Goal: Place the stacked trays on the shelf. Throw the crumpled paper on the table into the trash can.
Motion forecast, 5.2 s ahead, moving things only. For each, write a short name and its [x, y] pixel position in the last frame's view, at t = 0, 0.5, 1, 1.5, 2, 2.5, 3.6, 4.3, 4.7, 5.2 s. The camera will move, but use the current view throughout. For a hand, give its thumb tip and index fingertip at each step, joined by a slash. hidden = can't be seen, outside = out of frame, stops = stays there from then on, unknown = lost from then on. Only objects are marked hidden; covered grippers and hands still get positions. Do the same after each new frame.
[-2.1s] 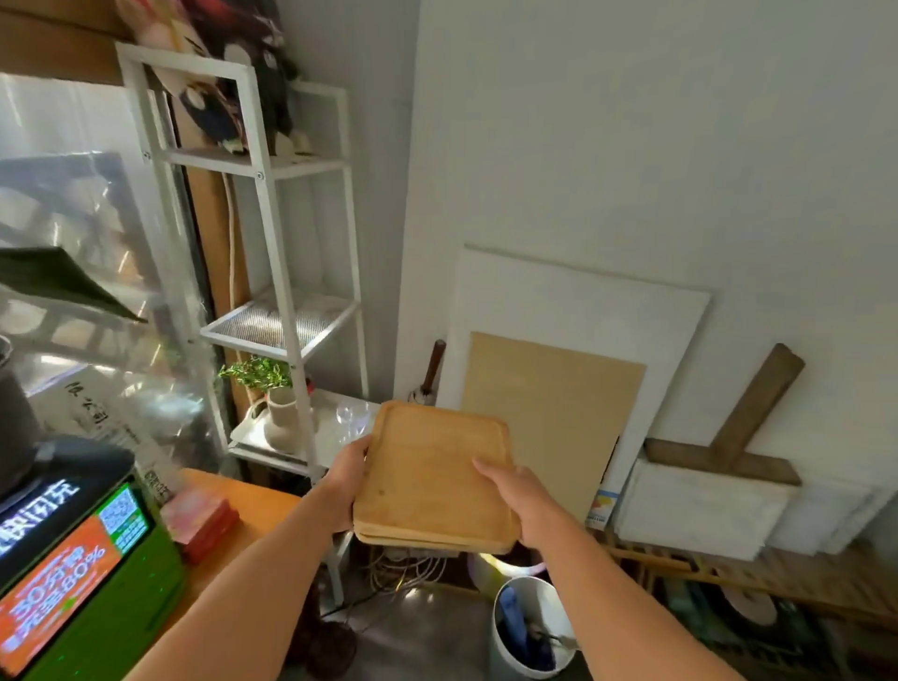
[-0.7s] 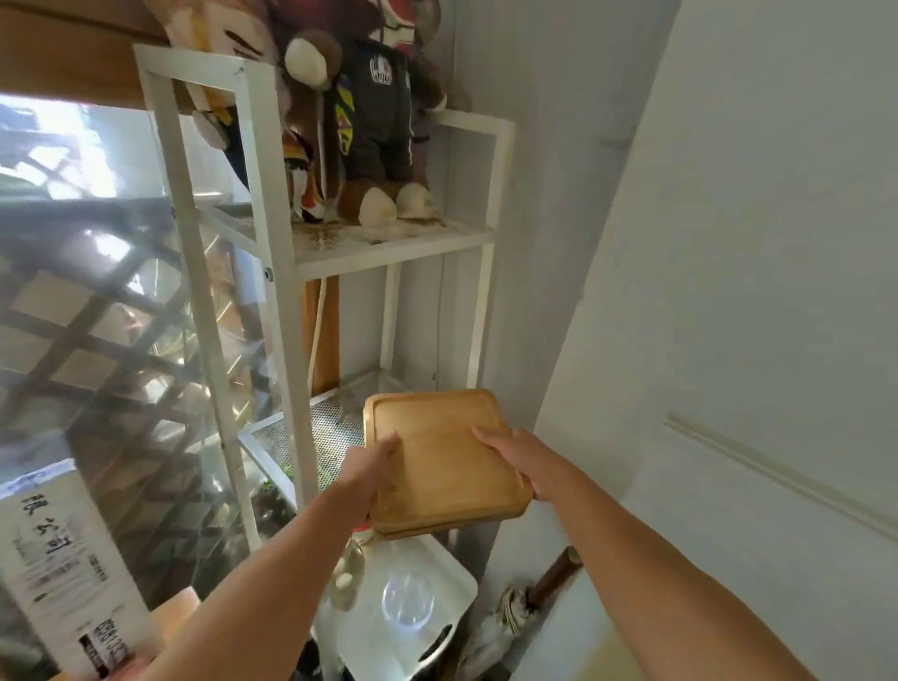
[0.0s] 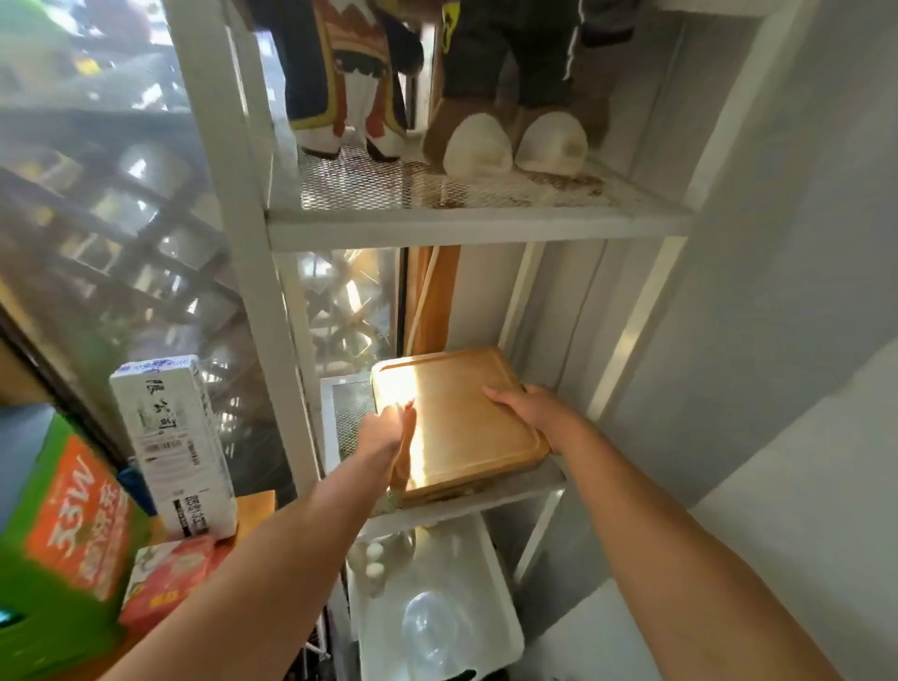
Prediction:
stack of wooden trays: [456, 418] [444, 423] [432, 426] stops
left hand: [390, 407]/[402, 428] [389, 415]/[387, 435] [372, 411]/[366, 428] [371, 417]/[374, 428] [394, 487]/[376, 472] outside unknown
right hand: [478, 387]/[496, 396] [473, 394]/[483, 399] [473, 397]/[474, 407] [471, 402]/[479, 413] [498, 460]/[509, 453] outside outside outside outside outside

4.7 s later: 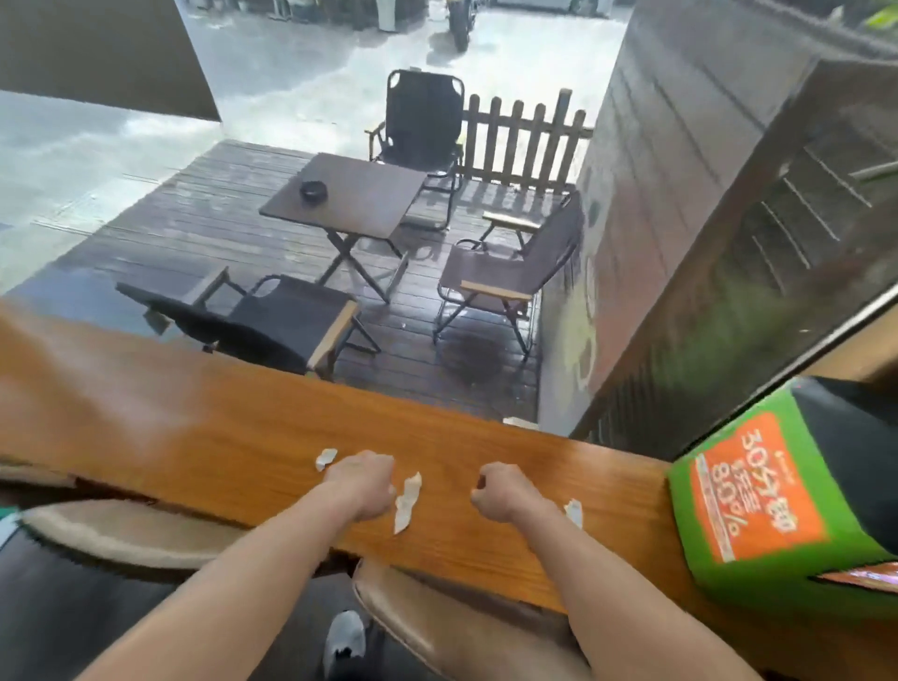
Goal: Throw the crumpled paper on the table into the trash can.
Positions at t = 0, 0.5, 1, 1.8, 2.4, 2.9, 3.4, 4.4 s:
long crumpled white paper: [407, 501] [407, 501] [403, 482] hidden hidden hidden hidden hidden
left hand: [387, 481]/[381, 484] [307, 445]/[316, 431] [329, 455]/[339, 439] [360, 453]/[370, 467] [527, 520]/[522, 503] [543, 544]/[543, 513] [539, 535]/[531, 537] [558, 594]/[553, 616]
right hand: [472, 489]/[480, 491] [399, 487]/[411, 487] [403, 490]/[408, 486] [462, 513]/[435, 509] [563, 525]/[588, 508] [569, 521]/[579, 502] [579, 529]/[581, 538] outside

